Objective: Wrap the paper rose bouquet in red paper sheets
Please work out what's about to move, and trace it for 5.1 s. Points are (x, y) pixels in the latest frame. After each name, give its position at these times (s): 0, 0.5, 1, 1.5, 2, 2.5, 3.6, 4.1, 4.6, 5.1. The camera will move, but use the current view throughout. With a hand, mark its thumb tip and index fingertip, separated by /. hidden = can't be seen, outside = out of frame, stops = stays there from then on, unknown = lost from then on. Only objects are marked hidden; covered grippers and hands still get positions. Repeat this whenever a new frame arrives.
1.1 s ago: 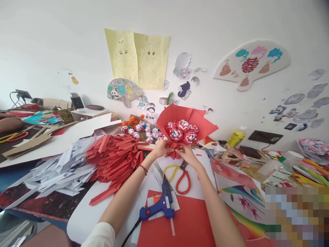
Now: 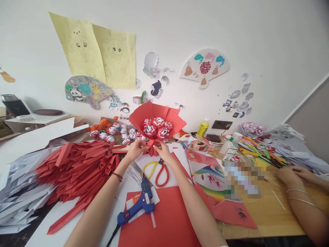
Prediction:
paper rose bouquet in red wrapping: (156, 126) (158, 127) (158, 127) (158, 126) (160, 127) (161, 127) (164, 127) (179, 125) stops
left hand: (149, 147)/(146, 147) (148, 150)/(147, 151) (148, 150)/(146, 151) (150, 147)/(147, 148) (149, 149)/(147, 144) (147, 149)/(149, 144) (150, 148)/(153, 142) (145, 139)/(148, 139) (145, 140)/(147, 140) (154, 145)/(157, 145)
right hand: (154, 145)/(154, 141) (153, 146)/(155, 144) (152, 147)/(156, 149) (152, 146)/(156, 148) (153, 149)/(156, 149) (156, 150)/(156, 144) (154, 142)/(155, 139) (165, 141)/(163, 140) (173, 142)/(165, 153) (171, 145)/(158, 150)

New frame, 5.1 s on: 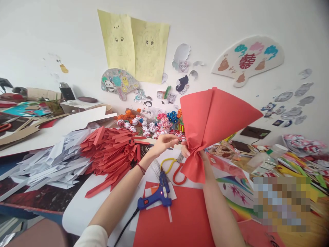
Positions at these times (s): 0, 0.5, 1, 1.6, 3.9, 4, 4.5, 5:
paper rose bouquet in red wrapping: (208, 126) (203, 122) (199, 125) (191, 125) (194, 131) (195, 131) (199, 131) (209, 127)
left hand: (179, 140)/(180, 141) (184, 143)/(177, 132) (184, 145)/(181, 143) (181, 141)/(175, 144) (179, 145)/(182, 140) (179, 145)/(182, 139) (173, 143)/(177, 140) (170, 142)/(175, 137)
right hand: (197, 144)/(181, 146) (188, 140)/(178, 139) (186, 141)/(178, 138) (181, 141)/(181, 139) (190, 132)/(186, 133) (190, 131)/(186, 133) (190, 132)/(188, 133) (190, 132)/(190, 131)

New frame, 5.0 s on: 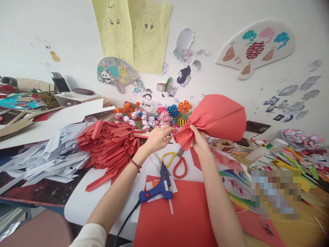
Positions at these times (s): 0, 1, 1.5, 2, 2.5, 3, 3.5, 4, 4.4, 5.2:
paper rose bouquet in red wrapping: (212, 121) (176, 116) (184, 116) (188, 121) (183, 123) (186, 120) (185, 118) (186, 119) (186, 117) (185, 116)
left hand: (171, 136)/(176, 131) (173, 128)/(172, 127) (171, 135)/(174, 131) (172, 141)/(174, 136) (172, 140)/(171, 137) (170, 141)/(172, 139) (170, 140)/(171, 138) (171, 140)/(172, 137) (172, 137)/(174, 129) (174, 132)/(175, 133)
right hand: (192, 126)/(192, 125) (178, 132)/(177, 129) (176, 137)/(178, 132) (176, 142)/(175, 140) (179, 144)/(175, 143) (181, 144)/(178, 137) (180, 137)/(179, 136) (179, 135)/(178, 134) (178, 135)/(178, 131) (178, 132)/(178, 132)

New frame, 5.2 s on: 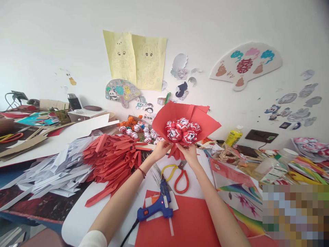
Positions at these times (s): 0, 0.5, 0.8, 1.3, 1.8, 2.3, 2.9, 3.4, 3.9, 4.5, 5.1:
paper rose bouquet in red wrapping: (184, 128) (184, 127) (188, 128) (189, 129) (201, 126) (260, 113) (304, 113) (216, 134) (180, 138) (178, 142) (183, 152)
left hand: (173, 144)/(175, 144) (175, 143)/(177, 143) (172, 141)/(174, 141) (168, 143)/(170, 144) (170, 140)/(169, 149) (166, 136)/(167, 145) (198, 187)/(195, 186) outside outside outside (150, 213)/(155, 190)
right hand: (177, 144)/(178, 144) (179, 143)/(180, 140) (182, 142)/(181, 140) (184, 142)/(184, 143) (193, 138)/(192, 139) (227, 128)/(230, 127) (259, 141)/(264, 137) (213, 155)/(210, 154) (180, 148)/(183, 153) (179, 147)/(181, 153) (189, 160)/(190, 158)

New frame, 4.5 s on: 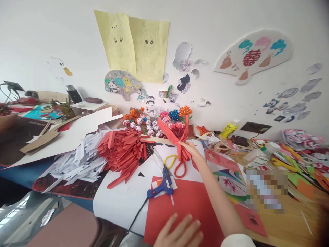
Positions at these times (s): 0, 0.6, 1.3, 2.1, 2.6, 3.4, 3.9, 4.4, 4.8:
paper rose bouquet in red wrapping: (179, 137) (182, 146) stops
blue hot glue gun: (164, 186) (163, 183) (154, 186) (153, 186) (152, 186) (147, 175) stops
large red paper sheet: (185, 207) (185, 207) (185, 207) (185, 207) (185, 207) (186, 216) (190, 224) (210, 208) (225, 196)
small white paper scrap: (173, 183) (173, 183) (165, 181) (166, 170) hidden hidden hidden hidden hidden
left hand: (194, 243)/(198, 228) (158, 193)/(161, 178) (146, 195)/(149, 179) (143, 190)/(150, 180) (142, 190)/(150, 182) (137, 182)/(143, 171) (132, 188)/(140, 175) (140, 190)/(142, 180) (186, 218)/(194, 214)
right hand: (179, 143)/(181, 147) (188, 154)/(188, 152) (172, 180)/(171, 185) (168, 159)/(165, 161) (187, 188)/(182, 186) (226, 221)/(230, 219) (231, 244)/(228, 239) unknown

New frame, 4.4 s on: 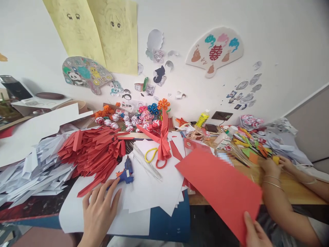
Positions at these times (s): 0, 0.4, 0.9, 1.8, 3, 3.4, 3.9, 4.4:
large red paper sheet: (187, 190) (199, 177) (205, 168) (203, 180) stops
long red paper piece: hidden hidden hidden hidden (209, 159) (206, 165) (177, 162) (170, 164)
white paper sheet: (153, 185) (153, 185) (153, 185) (159, 174) (155, 175) (156, 175) (150, 182) (150, 182)
left hand: (117, 190)/(119, 179) (166, 204)/(173, 198) (175, 201)/(182, 188) (163, 190)/(168, 180) (161, 193)/(164, 182) (165, 195)/(168, 183) (166, 167)/(165, 162) (147, 155)/(147, 160)

